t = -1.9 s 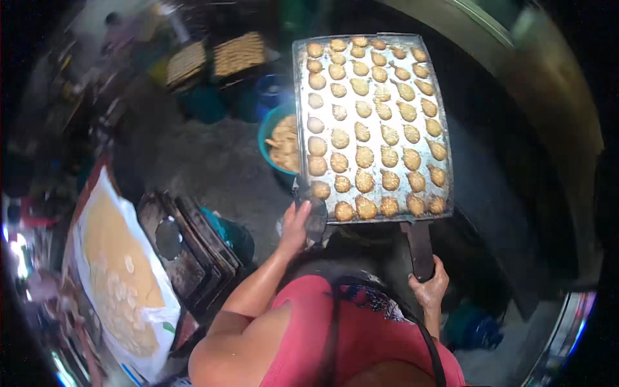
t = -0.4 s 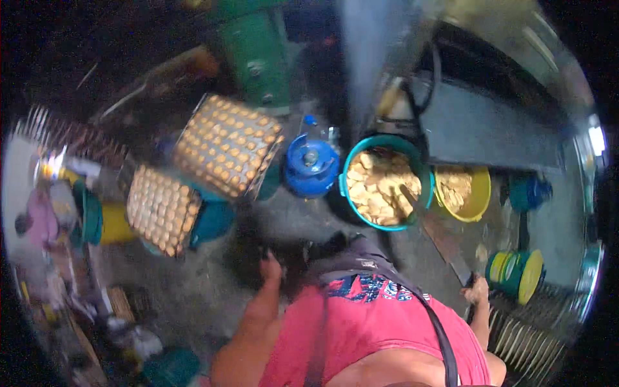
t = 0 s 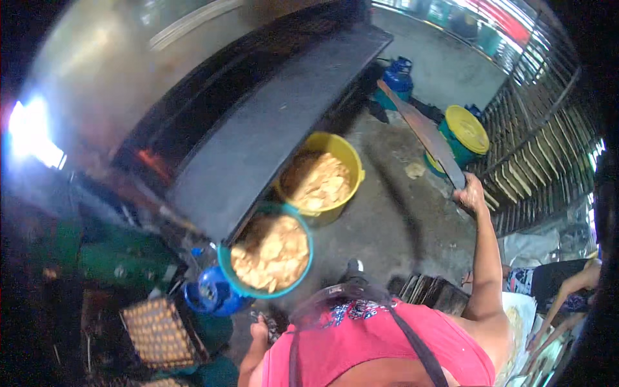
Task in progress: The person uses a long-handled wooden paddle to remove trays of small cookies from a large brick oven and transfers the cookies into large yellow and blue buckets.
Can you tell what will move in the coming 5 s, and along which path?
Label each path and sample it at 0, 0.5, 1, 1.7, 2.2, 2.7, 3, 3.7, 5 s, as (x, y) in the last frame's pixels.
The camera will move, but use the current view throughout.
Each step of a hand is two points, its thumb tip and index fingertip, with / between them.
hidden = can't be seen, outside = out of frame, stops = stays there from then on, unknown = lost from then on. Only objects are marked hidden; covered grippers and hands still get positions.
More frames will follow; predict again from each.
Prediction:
long wooden paddle: (424, 132) (359, 53) (325, 46) (321, 45) (377, 71) (377, 88) (360, 154) (248, 373) outside
dark cloth pot holder: (267, 324) (299, 252) (332, 225) (351, 104) (364, 85) (391, 128) (397, 243) outside hidden
metal tray of golden cookies: hidden (280, 43) (280, 43) (287, 46) (324, 65) (313, 102) (304, 234) outside hidden
left hand: (267, 316)/(263, 326) (299, 246)/(296, 260) (321, 217)/(329, 227) (336, 96)/(340, 104) (354, 79)/(356, 86) (385, 127)/(377, 134) (399, 244)/(392, 250) outside unknown
right hand: (453, 193)/(461, 173) (396, 72)/(389, 60) (347, 53)/(342, 46) (333, 54)/(329, 49) (400, 77)/(390, 67) (397, 91)/(385, 84) (382, 141)/(361, 138) (259, 348)/(237, 351) outside

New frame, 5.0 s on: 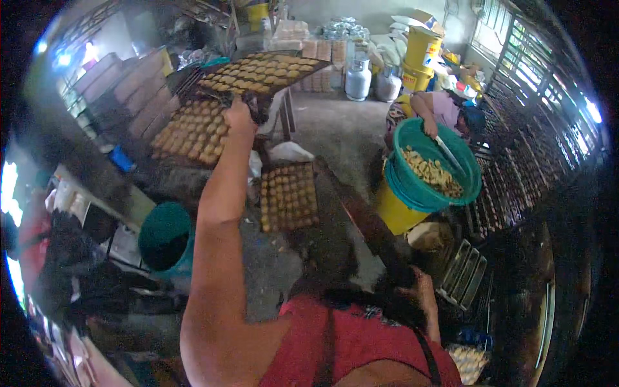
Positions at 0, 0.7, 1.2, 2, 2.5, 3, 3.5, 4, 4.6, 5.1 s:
long wooden paddle: (366, 223) (364, 183) (357, 303) outside hidden hidden hidden hidden hidden hidden
dark cloth pot holder: (251, 104) (279, 98) (352, 343) outside outside hidden hidden hidden hidden hidden
metal tray of golden cookies: (263, 74) (248, 77) (248, 77) hidden hidden hidden hidden hidden hidden hidden
left hand: (242, 95)/(251, 100) (277, 94)/(271, 102) (349, 338)/(354, 342) outside outside unknown
right hand: (401, 291)/(409, 270) (406, 194)/(403, 189) (369, 167)/(350, 167) outside unknown

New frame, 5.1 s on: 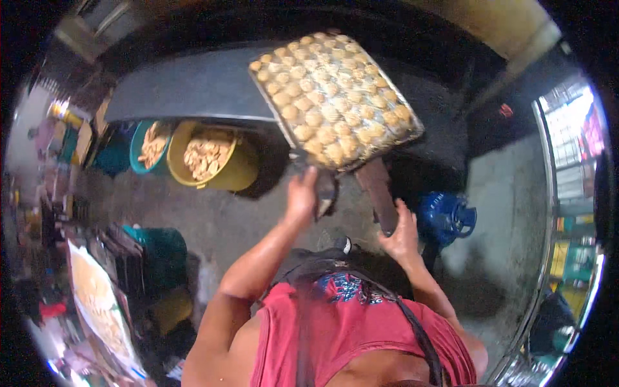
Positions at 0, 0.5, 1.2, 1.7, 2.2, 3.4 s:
long wooden paddle: (376, 192) (262, 189) (109, 164) (101, 130) (111, 123) (238, 140)
dark cloth pot holder: (320, 186) (158, 200) (88, 215) (78, 169) (83, 158) (228, 139)
metal tray of closely packed pale cookies: (336, 100) (174, 123) (80, 170) (78, 139) (87, 134) hidden
left hand: (311, 163)/(317, 170) (152, 192)/(158, 189) (86, 211)/(87, 211) (75, 166)/(77, 166) (81, 155)/(83, 158) (230, 130)/(237, 139)
right hand: (383, 230)/(394, 208) (267, 220)/(276, 193) (116, 168)/(118, 155) (106, 144)/(111, 133) (107, 139)/(112, 127) (249, 189)/(272, 177)

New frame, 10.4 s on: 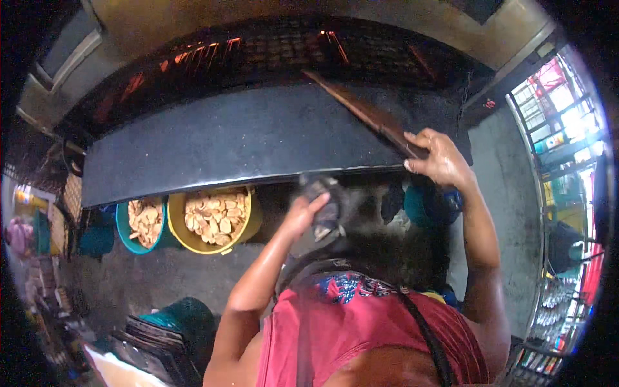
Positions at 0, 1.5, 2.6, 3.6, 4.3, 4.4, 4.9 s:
long wooden paddle: (366, 114) (381, 198) (156, 261) (67, 247) (35, 224) (32, 226) (30, 232)
dark cloth pot holder: (323, 204) (325, 191) (130, 322) (62, 292) (31, 263) stops
metal tray of large round cookies: (285, 53) (352, 129) (79, 286) (36, 269) hidden hidden hidden
left hand: (327, 195)/(329, 197) (323, 177)/(321, 175) (123, 321)/(124, 318) (62, 290)/(63, 289) (30, 259)/(31, 260) (33, 260)/(31, 263) (27, 259)/(29, 259)
right hand: (412, 167)/(411, 135) (406, 240)/(409, 214) (176, 274)/(165, 254) (73, 251)/(70, 238) (37, 220)/(36, 215) (35, 222)/(33, 217) (31, 215)/(29, 217)

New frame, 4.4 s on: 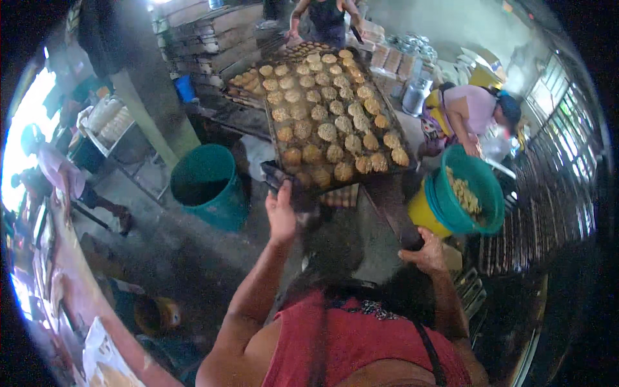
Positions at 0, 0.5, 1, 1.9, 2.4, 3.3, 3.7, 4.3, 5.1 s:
long wooden paddle: (392, 208) (369, 135) (378, 228) outside hidden hidden hidden hidden hidden
dark cloth pot holder: (285, 186) (298, 130) (304, 233) outside hidden hidden hidden hidden hidden
metal tray of large round cookies: (334, 120) (317, 81) (311, 110) hidden hidden hidden hidden hidden hidden
left hand: (289, 199)/(283, 177) (301, 121)/(300, 123) (298, 235)/(291, 235) outside unknown
right hand: (400, 255)/(413, 231) (408, 159)/(403, 141) (440, 210)/(430, 196) outside unknown

